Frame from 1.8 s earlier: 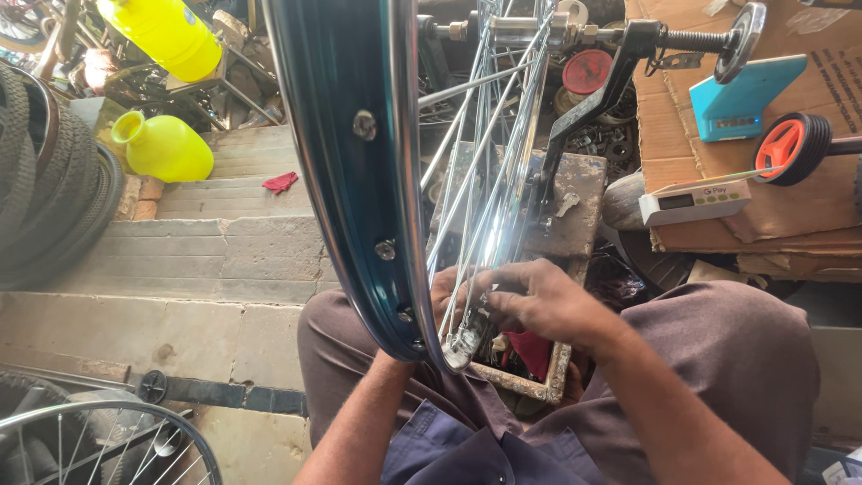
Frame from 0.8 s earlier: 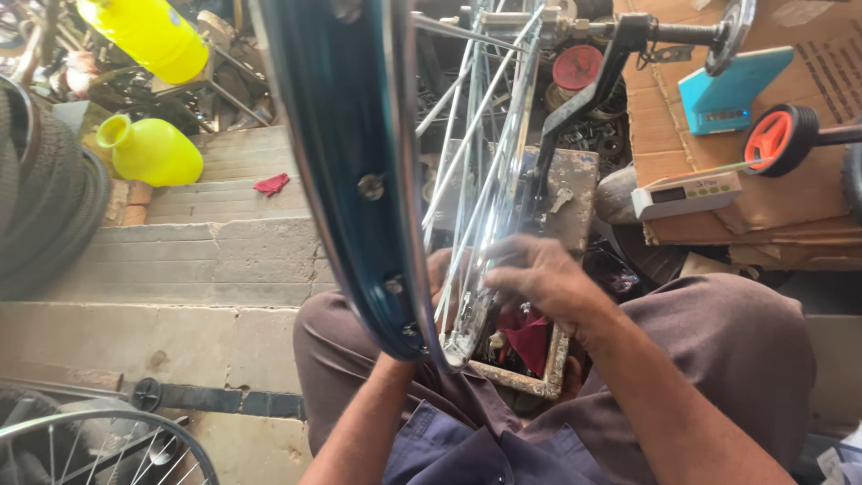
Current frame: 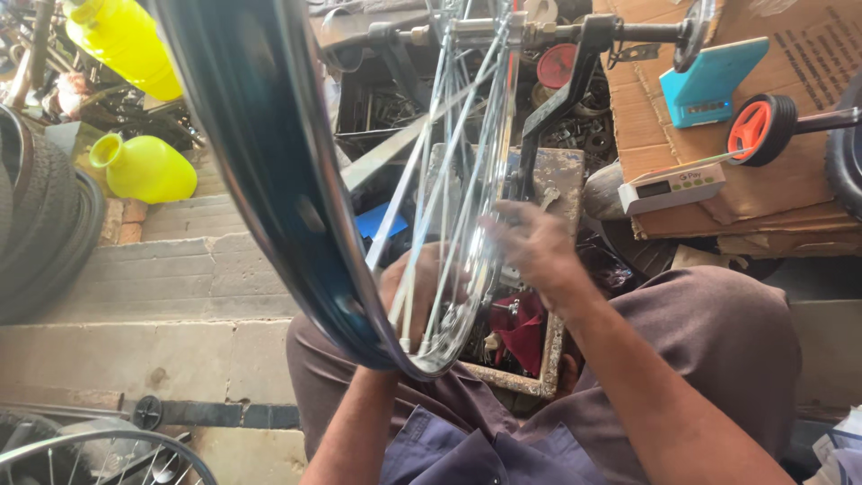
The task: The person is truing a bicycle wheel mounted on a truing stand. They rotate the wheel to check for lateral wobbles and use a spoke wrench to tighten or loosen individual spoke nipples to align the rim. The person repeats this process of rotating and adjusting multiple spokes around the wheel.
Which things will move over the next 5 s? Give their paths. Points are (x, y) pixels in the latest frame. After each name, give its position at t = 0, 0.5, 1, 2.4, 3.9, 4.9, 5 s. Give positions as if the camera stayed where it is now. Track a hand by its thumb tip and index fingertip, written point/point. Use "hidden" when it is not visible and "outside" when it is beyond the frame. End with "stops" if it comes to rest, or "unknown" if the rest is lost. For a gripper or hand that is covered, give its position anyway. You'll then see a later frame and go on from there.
bicycle wheel with blue chrome rim: (353, 168) (348, 169) (353, 172) (366, 174) (437, 170) (533, 162) (533, 162)
left hand: (428, 254)/(450, 250) (442, 257)/(457, 250) (446, 254)/(457, 244) (436, 261)/(452, 258) outside/(336, 66) (403, 323)/(393, 331) (402, 320)/(393, 329)
right hand: (483, 218)/(496, 210) (486, 218)/(486, 217) (486, 220)/(495, 214) (472, 229)/(478, 214) (532, 191)/(534, 193) (561, 210)/(552, 209) (559, 215)/(551, 214)

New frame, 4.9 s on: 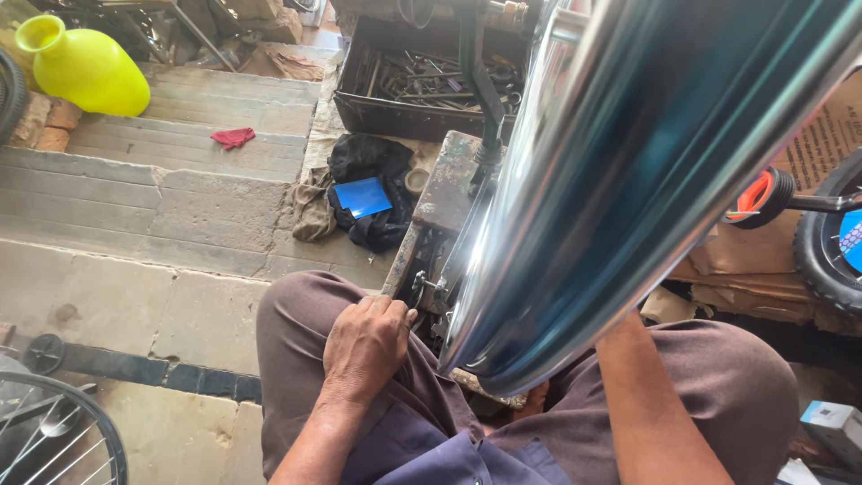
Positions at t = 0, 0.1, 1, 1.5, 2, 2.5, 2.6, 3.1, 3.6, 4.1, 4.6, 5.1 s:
left hand: (412, 314)/(398, 321) (412, 312)/(400, 319) (347, 246)/(397, 280) (379, 250)/(412, 266) (375, 241)/(401, 293) (400, 265)/(428, 286) (382, 245)/(405, 289) (379, 249)/(413, 267) (358, 234)/(391, 263) (400, 263)/(412, 271) (408, 272)/(413, 273) (407, 266)/(413, 266)
right hand: (579, 232)/(568, 229) (574, 236)/(565, 233) (518, 289)/(521, 273) (532, 280)/(531, 273) (521, 285)/(527, 282) (510, 287)/(521, 289) (516, 284)/(522, 283) (528, 274)/(531, 269) (513, 281)/(518, 278) (504, 280)/(518, 281) stops

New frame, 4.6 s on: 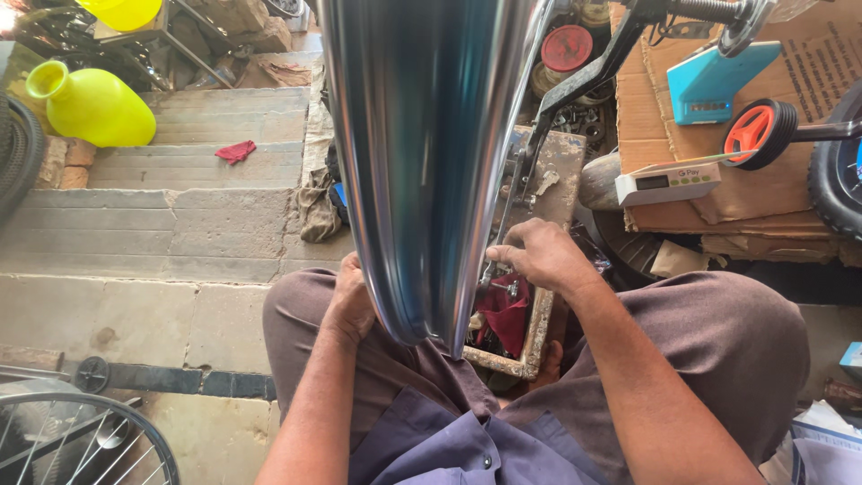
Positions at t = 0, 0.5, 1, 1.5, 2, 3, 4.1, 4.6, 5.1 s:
left hand: (395, 257)/(400, 258) (391, 251)/(398, 251) (393, 250)/(399, 255) (396, 257)/(400, 251) (396, 253)/(403, 258) (397, 260)/(400, 261) (401, 262)/(402, 267) (426, 304)/(423, 299) (488, 316)/(455, 301)

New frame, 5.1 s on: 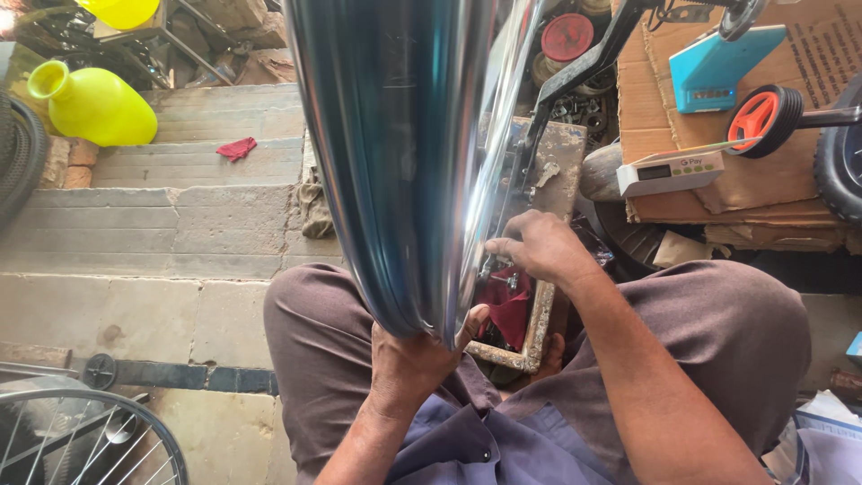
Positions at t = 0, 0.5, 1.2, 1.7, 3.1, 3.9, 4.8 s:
bicycle wheel with blue chrome rim: (404, 162) (415, 164) (421, 167) (421, 169) (428, 169) (409, 175) (415, 183)
left hand: (487, 310)/(454, 295) (484, 310)/(453, 292) (487, 313)/(457, 294) (489, 314)/(458, 293) (490, 315)/(459, 296) (478, 352)/(422, 299) (481, 366)/(416, 320)

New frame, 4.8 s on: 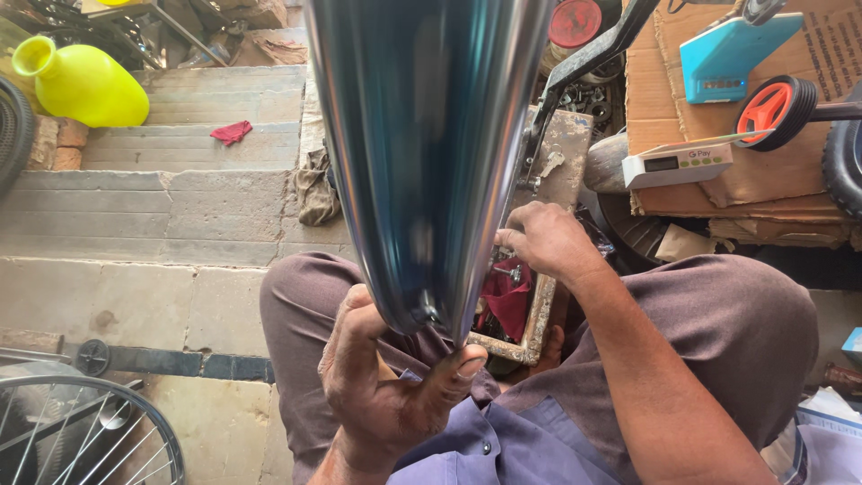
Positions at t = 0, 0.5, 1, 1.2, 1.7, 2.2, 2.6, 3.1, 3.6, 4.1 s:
bicycle wheel with blue chrome rim: (424, 162) (434, 162) (437, 163) (427, 163) (437, 165) (424, 165) (434, 166) (424, 163) (447, 145) (420, 152)
left hand: (488, 355)/(420, 307) (483, 357)/(421, 307) (434, 337)/(420, 302) (444, 335)/(420, 299) (447, 332)/(426, 272) (404, 274)/(414, 271) (431, 300)/(415, 274) (433, 304)/(416, 283) (437, 271)/(387, 229) (433, 327)/(433, 318)

